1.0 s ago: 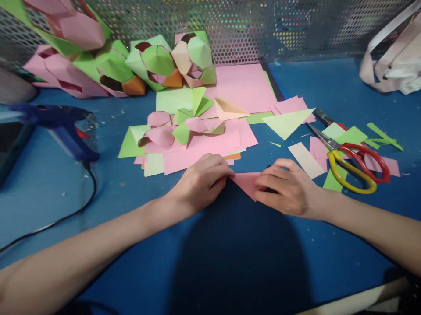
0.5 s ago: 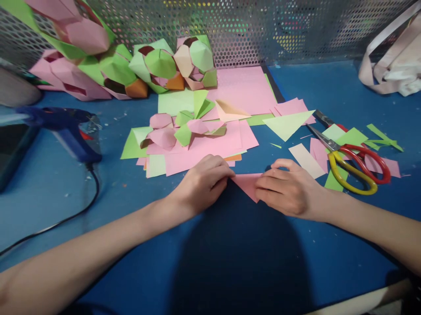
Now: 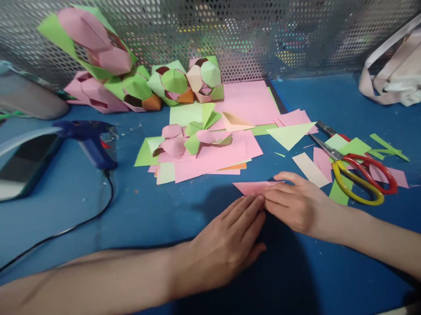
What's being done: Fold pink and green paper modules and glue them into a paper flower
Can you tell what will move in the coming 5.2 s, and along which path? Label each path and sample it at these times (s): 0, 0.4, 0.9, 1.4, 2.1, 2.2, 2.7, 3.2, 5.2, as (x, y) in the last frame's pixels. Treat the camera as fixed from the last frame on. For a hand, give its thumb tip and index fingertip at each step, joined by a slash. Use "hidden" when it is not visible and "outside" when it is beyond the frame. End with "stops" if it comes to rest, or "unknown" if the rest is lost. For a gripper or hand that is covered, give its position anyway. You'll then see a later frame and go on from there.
pink folded paper triangle: (258, 189) (258, 192) (258, 190) (257, 193) (269, 187) (268, 185) (276, 188) (277, 188) (274, 194)
left hand: (260, 242)/(265, 215) (256, 221)/(244, 202) (260, 227)/(260, 199) (267, 228)/(263, 195) (256, 211)/(252, 194) (263, 214)/(264, 190) (268, 218)/(269, 185) (267, 217)/(268, 189) (250, 197)/(257, 198)

